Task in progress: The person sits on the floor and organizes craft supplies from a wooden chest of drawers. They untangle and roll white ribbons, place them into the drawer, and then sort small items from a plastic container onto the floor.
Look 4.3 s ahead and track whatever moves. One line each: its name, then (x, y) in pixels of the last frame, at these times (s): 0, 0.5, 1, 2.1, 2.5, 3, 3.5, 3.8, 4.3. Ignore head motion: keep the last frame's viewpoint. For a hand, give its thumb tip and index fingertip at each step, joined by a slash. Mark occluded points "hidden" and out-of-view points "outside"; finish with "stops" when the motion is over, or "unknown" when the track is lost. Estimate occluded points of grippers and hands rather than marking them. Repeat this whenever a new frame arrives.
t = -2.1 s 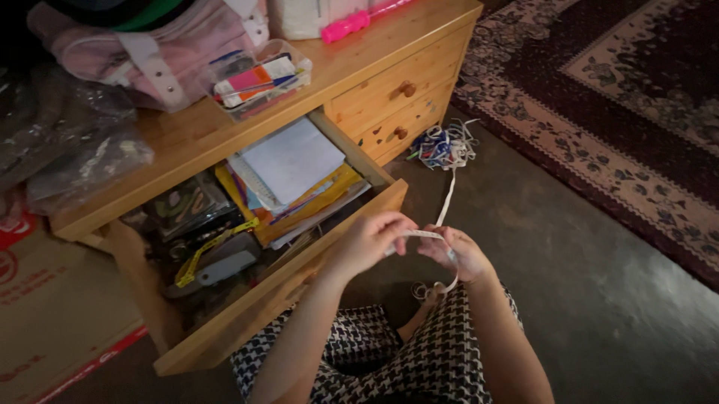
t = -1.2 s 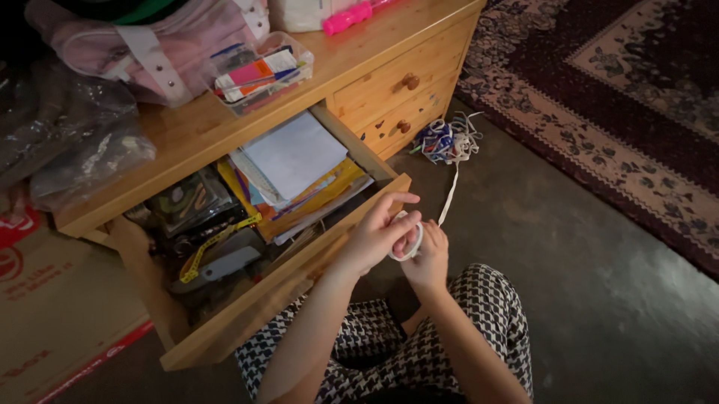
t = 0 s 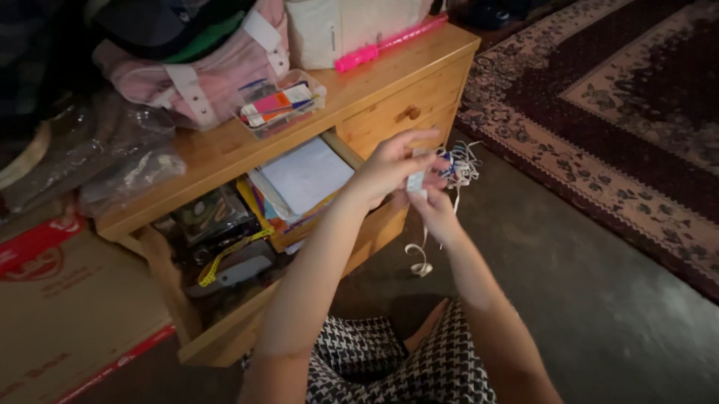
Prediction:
white measuring tape ribbon: (416, 183) (417, 209) (431, 222) (429, 253) (409, 253) (428, 246) (428, 264) (445, 263) (433, 256)
left hand: (427, 156)/(436, 138) (416, 196)/(420, 185) (431, 224)/(449, 199) (419, 237)/(423, 214) (410, 230)/(414, 211) (434, 265)/(442, 234) (427, 264)/(427, 233) (433, 269)/(439, 255) (430, 267)/(432, 245)
right hand: (415, 190)/(407, 188) (442, 219)/(427, 229) (437, 256)/(427, 271) (431, 256)/(423, 256) (421, 274)/(412, 255) (443, 272)/(443, 263) (469, 271)/(463, 270) (473, 255)/(475, 266) (463, 235)/(462, 248)

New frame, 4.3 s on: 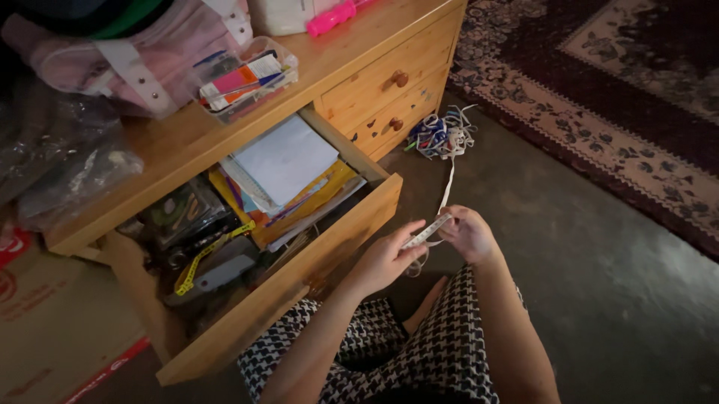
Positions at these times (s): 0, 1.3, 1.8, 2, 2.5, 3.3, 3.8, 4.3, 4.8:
white measuring tape ribbon: (425, 233) (397, 233) (400, 238) (405, 243) (410, 252) (393, 224) (410, 232) (410, 234) (400, 220)
left hand: (422, 247)/(424, 222) (410, 232)/(412, 223) (399, 226)/(401, 216) (402, 226)/(404, 228) (399, 221)/(396, 248) (381, 199)/(399, 204) (429, 254)/(417, 239) (388, 215)/(402, 238) (398, 220)/(410, 210)
right hand: (456, 208)/(455, 222) (413, 239)/(400, 222) (415, 235)/(415, 223) (415, 238)/(416, 228) (420, 234)/(414, 235) (409, 258)/(398, 272) (435, 247)/(435, 243) (413, 240)/(406, 245) (434, 286)/(435, 304)

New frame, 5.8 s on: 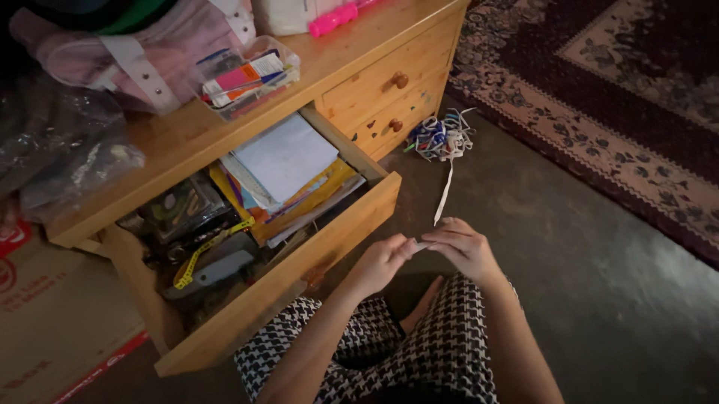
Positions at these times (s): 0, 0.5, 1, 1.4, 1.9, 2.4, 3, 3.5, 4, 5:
white measuring tape ribbon: (418, 246) (403, 248) (397, 241) (387, 238) (364, 234) (345, 252) (323, 241) (208, 227) (217, 262) (197, 293)
gray stapler: (217, 268) (217, 268) (217, 268) (217, 268) (217, 268) (217, 268) (217, 268) hidden hidden (171, 226)
yellow lanyard: (206, 245) (206, 245) (206, 245) (206, 245) (206, 245) (206, 245) (206, 245) (210, 242) (213, 240) (225, 217)
left hand: (414, 244)/(409, 252) (396, 234)/(399, 248) (396, 243)/(394, 240) (397, 241)/(386, 227) (362, 233)/(360, 222) (347, 243)/(345, 230) (318, 234)/(323, 225) (205, 224)/(196, 207) (195, 285)/(190, 271) (163, 257)/(151, 247)
right hand: (428, 246)/(423, 232) (413, 248)/(408, 240) (407, 246)/(406, 232) (403, 235)/(397, 216) (389, 232)/(383, 220) (371, 239)/(370, 230) (343, 239)/(348, 223) (243, 223)/(222, 207) (222, 248)/(216, 241) (206, 281)/(206, 273)

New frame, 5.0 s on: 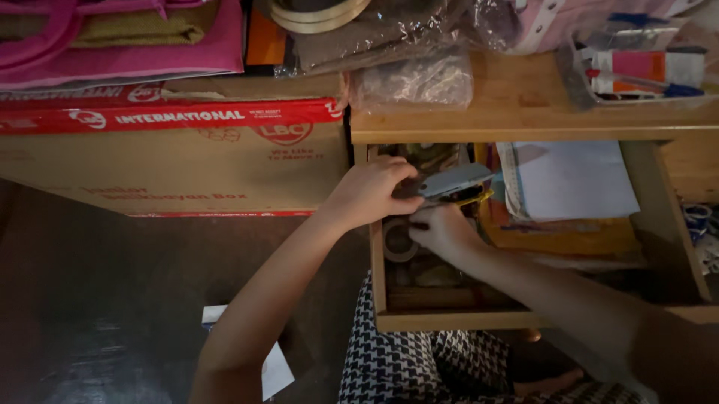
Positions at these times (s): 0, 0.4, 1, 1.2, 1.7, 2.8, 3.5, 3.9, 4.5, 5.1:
gray stapler: (447, 182) (447, 226) (443, 219) (443, 211) (443, 203) hidden (442, 205) (433, 205) (425, 209) (426, 205)
left hand: (419, 204)/(409, 182) (412, 233)/(419, 210) (412, 226)/(418, 204) (410, 220)/(415, 196) (407, 215)/(414, 192) (408, 203)/(409, 197) (417, 225)/(425, 214) (403, 224)/(411, 220) (416, 266)/(431, 243) (412, 253)/(419, 227)
right hand: (412, 236)/(414, 227) (440, 214)/(434, 221) (437, 183)/(428, 213) (448, 172)/(445, 224) (432, 195)/(450, 214) (413, 244)/(412, 240) (640, 251)/(640, 231) (464, 229)/(461, 220) (443, 222)/(441, 215) (444, 228)/(439, 215)

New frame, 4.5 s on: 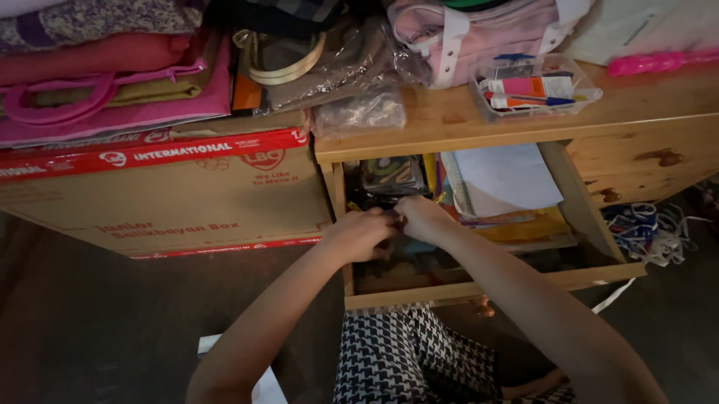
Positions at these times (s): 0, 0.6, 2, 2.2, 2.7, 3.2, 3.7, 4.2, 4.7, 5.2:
flat white shoelace ribbon: (612, 296) (612, 296) (612, 296) (663, 316) outside outside outside outside outside outside
tangled bundle of blue and white cords: (647, 232) (647, 232) (644, 258) (629, 258) outside outside outside outside stops
gray stapler: (392, 218) (394, 216) hidden hidden (376, 224) stops
left hand: (382, 257)/(391, 237) (379, 249)/(382, 227) (613, 334)/(610, 314) (614, 323)/(610, 303) (642, 330)/(634, 318) outside outside (622, 349)/(620, 335) (606, 329)/(599, 325) outside
right hand: (405, 225)/(403, 219) (407, 230)/(403, 221) (612, 256)/(643, 242) (590, 271)/(595, 266) outside outside outside outside outside outside

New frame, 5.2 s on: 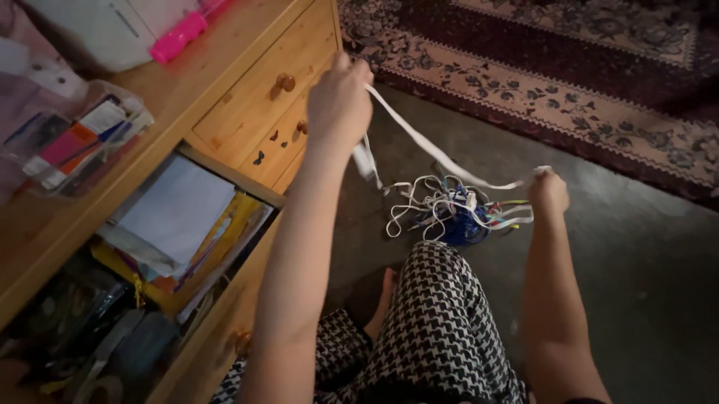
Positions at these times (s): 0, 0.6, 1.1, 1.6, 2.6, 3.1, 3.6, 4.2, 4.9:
flat white shoelace ribbon: (433, 150) (451, 156) (422, 175) (391, 143) (396, 194) (416, 172) (358, 264) (335, 209) (413, 146)
left hand: (360, 87)/(361, 81) (453, 171)/(457, 159) (427, 166)/(427, 145) (367, 97)/(375, 118) (410, 152)/(419, 155) (372, 143)/(365, 158) (370, 141)/(362, 154) (332, 130)/(329, 138) (369, 195)/(366, 193)
right hand: (537, 177)/(537, 174) (449, 160)/(439, 147) (429, 165)/(424, 159) (457, 129)/(453, 124) (429, 160)/(418, 163) (501, 148)/(501, 148) (449, 179)/(449, 157) (398, 191)/(385, 196) (484, 51)/(441, 67)

